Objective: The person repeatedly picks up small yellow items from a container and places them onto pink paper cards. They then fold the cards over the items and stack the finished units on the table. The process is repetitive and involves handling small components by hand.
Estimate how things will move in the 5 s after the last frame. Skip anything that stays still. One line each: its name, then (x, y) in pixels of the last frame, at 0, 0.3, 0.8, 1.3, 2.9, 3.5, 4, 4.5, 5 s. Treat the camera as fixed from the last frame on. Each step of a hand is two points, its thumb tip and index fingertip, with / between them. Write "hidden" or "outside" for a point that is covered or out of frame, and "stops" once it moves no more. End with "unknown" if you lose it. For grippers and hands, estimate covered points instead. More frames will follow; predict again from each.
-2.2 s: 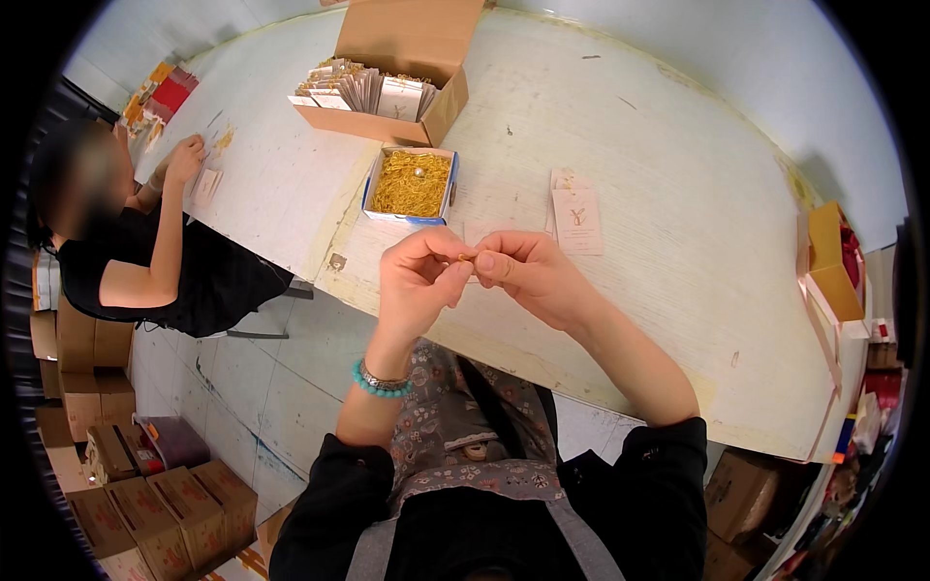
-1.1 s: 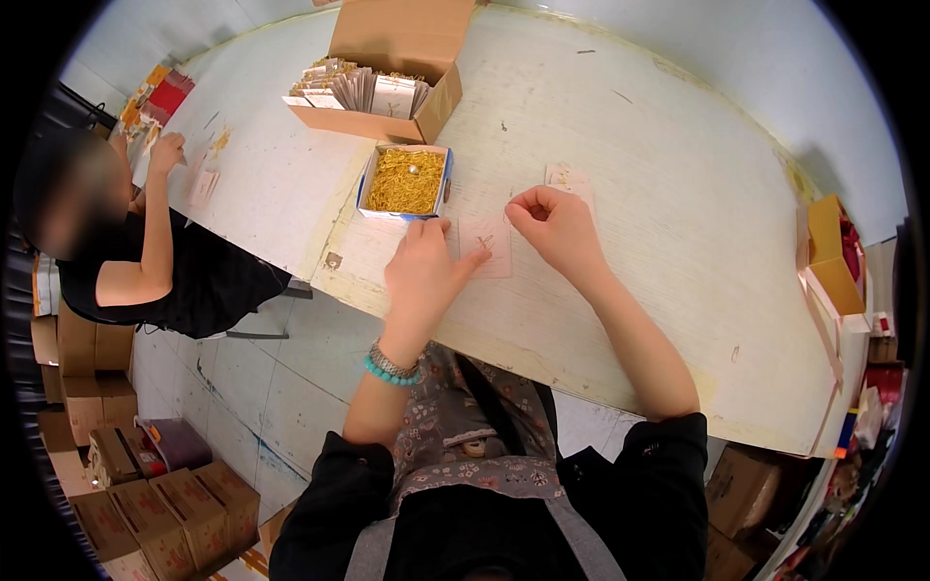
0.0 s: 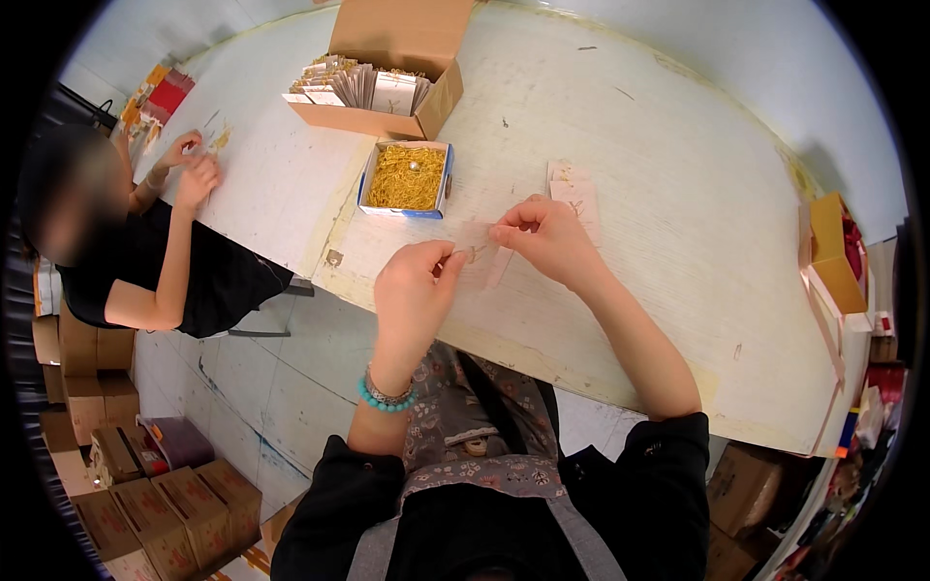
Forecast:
pink printed card: (475, 254) (478, 256) (503, 260) (571, 211) (578, 213) (578, 213) hidden hidden hidden
pink printed card: (496, 266) (496, 266) (496, 266) (496, 266) (496, 266) (496, 266) (496, 266) (485, 250) (487, 245)
small gold safety pin: hidden hidden hidden hidden (476, 221) (478, 230) (507, 195) (514, 200) (516, 200)
left hand: (461, 257)/(450, 256) (464, 260)/(457, 257) (490, 269)/(475, 277) (413, 185)/(410, 181) (466, 224)/(458, 213) (469, 240)/(466, 227) (486, 243)/(469, 225) (493, 268)/(464, 232) (483, 257)/(453, 230)
right hand: (495, 230)/(505, 230) (496, 231)/(503, 236) (507, 207)/(509, 206) (580, 175)/(584, 168) (484, 226)/(485, 224) (485, 225)/(482, 233) (503, 200)/(505, 211) (517, 203)/(524, 214) (516, 204)/(521, 212)

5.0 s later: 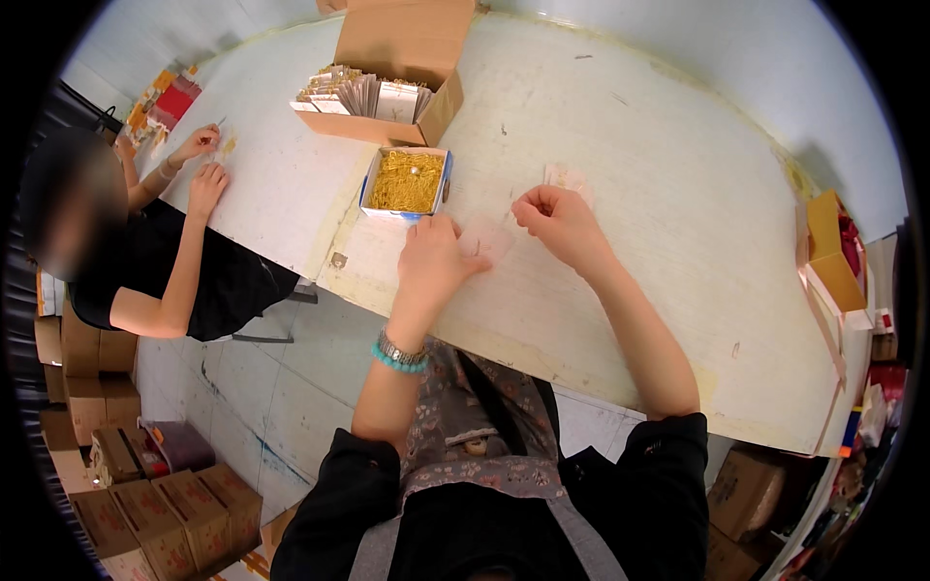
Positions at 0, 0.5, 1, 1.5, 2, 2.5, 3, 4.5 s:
pink printed card: (484, 244) (479, 248) (484, 248) (540, 229) (562, 196) (566, 216) hidden hidden
stack of pink cards: (571, 183) (571, 183) (571, 183) (571, 183) (560, 197) (563, 213) (570, 205) (401, 101)
small gold safety pin: (513, 203) (498, 225) (497, 225) (550, 181) hidden hidden hidden hidden
left hand: (483, 260)/(453, 234) (482, 257)/(469, 251) (486, 259)/(470, 255) (545, 256)/(538, 255) (570, 217)/(551, 147) (564, 227)/(560, 171) (564, 222)/(558, 179) (389, 99)/(394, 99)
right hand: (513, 207)/(518, 215) (498, 223)/(508, 233) (500, 224)/(508, 235) (556, 176)/(561, 176) (581, 188)/(592, 167) (566, 249)/(588, 198) (560, 233)/(572, 199) (557, 234)/(548, 207)

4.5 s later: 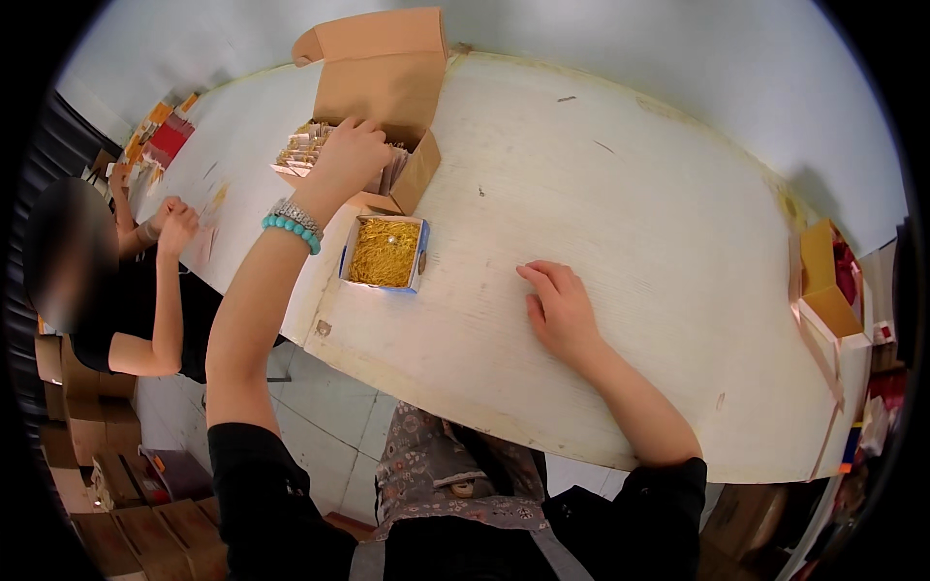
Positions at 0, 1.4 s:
small blue and white box of gold pins: (385, 253) (649, 317)
left hand: (369, 158)/(373, 157) (419, 306)/(421, 296)
right hand: (536, 297)/(526, 272) (663, 334)/(679, 320)

